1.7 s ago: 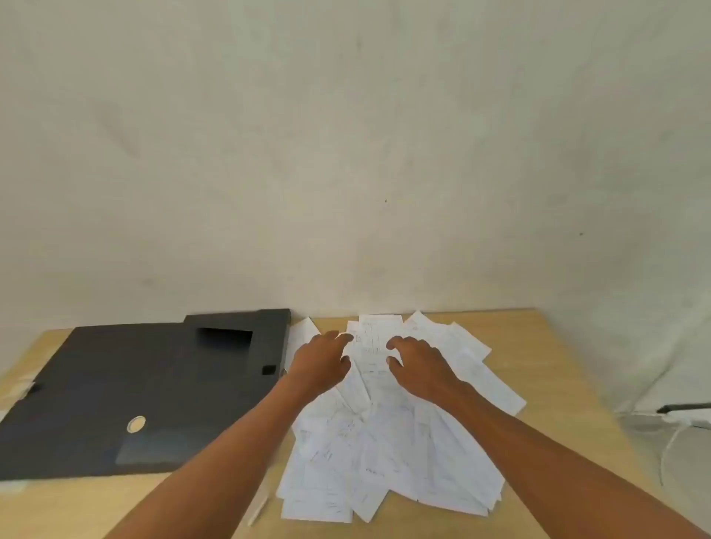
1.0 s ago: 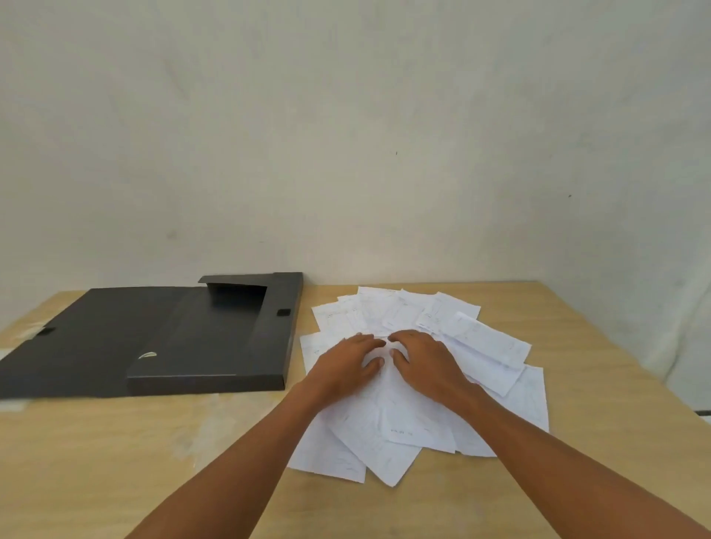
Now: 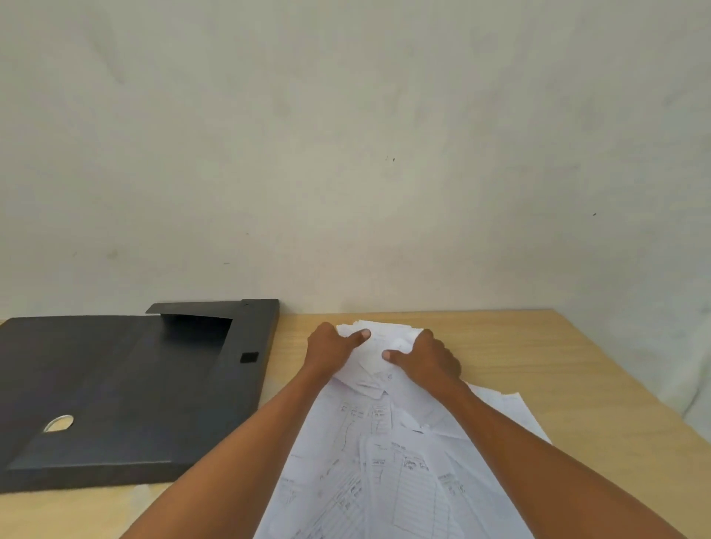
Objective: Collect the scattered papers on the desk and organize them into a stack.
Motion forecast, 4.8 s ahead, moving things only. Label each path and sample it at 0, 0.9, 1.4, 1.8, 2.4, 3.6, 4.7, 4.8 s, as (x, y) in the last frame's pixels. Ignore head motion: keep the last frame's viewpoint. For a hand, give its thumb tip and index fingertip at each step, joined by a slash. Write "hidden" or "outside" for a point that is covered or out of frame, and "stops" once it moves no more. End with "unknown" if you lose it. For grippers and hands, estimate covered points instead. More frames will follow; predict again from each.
white paper sheets: (383, 400) (372, 285) (320, 317) (351, 340) (333, 399) (362, 404) (344, 376) (344, 383)
left hand: (364, 331)/(341, 345) (360, 269)/(348, 254) (312, 315)/(300, 297) (343, 333)/(343, 317) (312, 371)/(312, 373) (329, 374)/(333, 362) (349, 380)/(340, 356) (351, 389)/(348, 366)
right hand: (384, 352)/(421, 345) (385, 259)/(385, 256) (400, 362)/(401, 363) (379, 332)/(382, 330) (434, 414)/(475, 388) (401, 410)/(404, 397) (389, 359)/(385, 353) (386, 369)/(372, 358)

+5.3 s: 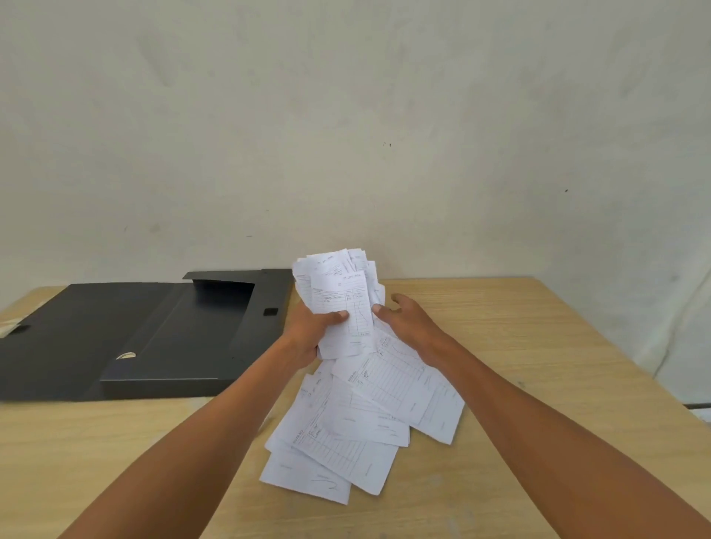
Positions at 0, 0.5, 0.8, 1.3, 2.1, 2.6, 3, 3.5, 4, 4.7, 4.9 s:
white paper sheets: (342, 311) (303, 290) (316, 295) (353, 305) (299, 291) (286, 295) (352, 313) (368, 344) (354, 332) (367, 313) (372, 296)
left hand: (353, 319)/(346, 295) (312, 299)/(291, 278) (327, 300)/(310, 276) (354, 299)/(350, 276) (298, 293)/(285, 270) (284, 296)/(269, 271) (333, 298)/(339, 286) (364, 338)/(365, 317) (354, 319)/(346, 300) (358, 296)/(334, 276) (357, 286)/(335, 268)
right hand: (371, 306)/(382, 297) (411, 334)/(410, 329) (416, 282)/(413, 278) (373, 280)/(390, 281) (334, 420)/(361, 378) (401, 360)/(401, 344) (385, 300)/(388, 286) (370, 308)/(400, 298) (379, 310)/(390, 317) (388, 307)/(395, 297) (392, 296)/(407, 285)

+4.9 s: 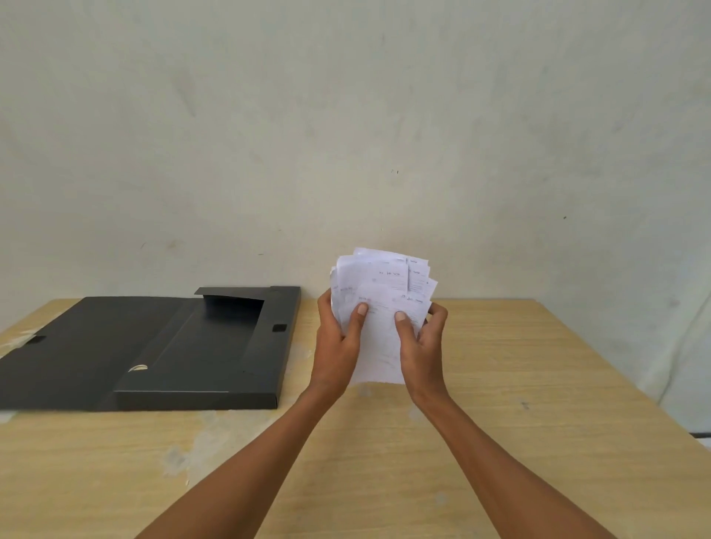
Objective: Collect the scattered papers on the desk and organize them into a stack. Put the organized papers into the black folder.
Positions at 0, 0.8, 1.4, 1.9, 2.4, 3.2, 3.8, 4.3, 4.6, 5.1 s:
white paper sheets: (380, 315) (372, 327) (371, 339) (370, 348) (375, 347) (377, 347) (375, 345) (367, 352) (363, 353) (373, 347)
left hand: (366, 305)/(345, 287) (367, 320)/(341, 298) (365, 324)/(334, 296) (371, 332)/(347, 309) (374, 336)/(351, 317) (369, 324)/(362, 307) (379, 331)/(361, 307) (378, 338)/(365, 313) stops
right hand: (399, 314)/(413, 305) (380, 326)/(400, 310) (374, 328)/(417, 288) (381, 323)/(386, 280) (401, 303)/(401, 306) (417, 307)/(418, 308) (398, 336)/(384, 311) (375, 325)/(349, 289) (373, 329)/(351, 276) (393, 343)/(393, 321)

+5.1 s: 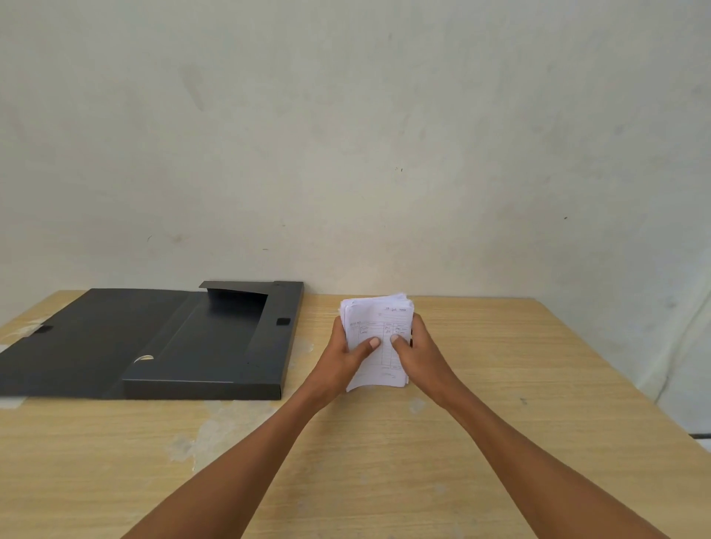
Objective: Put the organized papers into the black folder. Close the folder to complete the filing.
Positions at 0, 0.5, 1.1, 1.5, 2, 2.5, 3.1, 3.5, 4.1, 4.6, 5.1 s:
white paper sheets: (377, 341) (374, 341) (369, 338) (258, 316) (196, 312) (243, 330) (236, 325) (236, 325) (236, 325) (236, 325) hidden
black box folder: (168, 340) (168, 340) (168, 340) (168, 340) (168, 340) (168, 340) (168, 340) (168, 340) (174, 340) (173, 333) (231, 330)
left hand: (378, 335)/(363, 309) (379, 338)/(363, 309) (352, 324)/(350, 314) (251, 308)/(247, 301) (186, 307)/(181, 300) (238, 327)/(224, 324) (104, 331)/(99, 328) (46, 354)/outside (16, 333)/outside (26, 202)/(62, 224) (250, 336)/(251, 329)
right hand: (396, 338)/(395, 317) (391, 318)/(396, 285) (382, 327)/(382, 316) (273, 324)/(270, 314) (245, 339)/(262, 316) (250, 342)/(268, 320) (189, 347)/(211, 326) (154, 367)/(189, 338) (154, 369)/(188, 338) (182, 340)/(190, 324) (288, 323)/(278, 325)

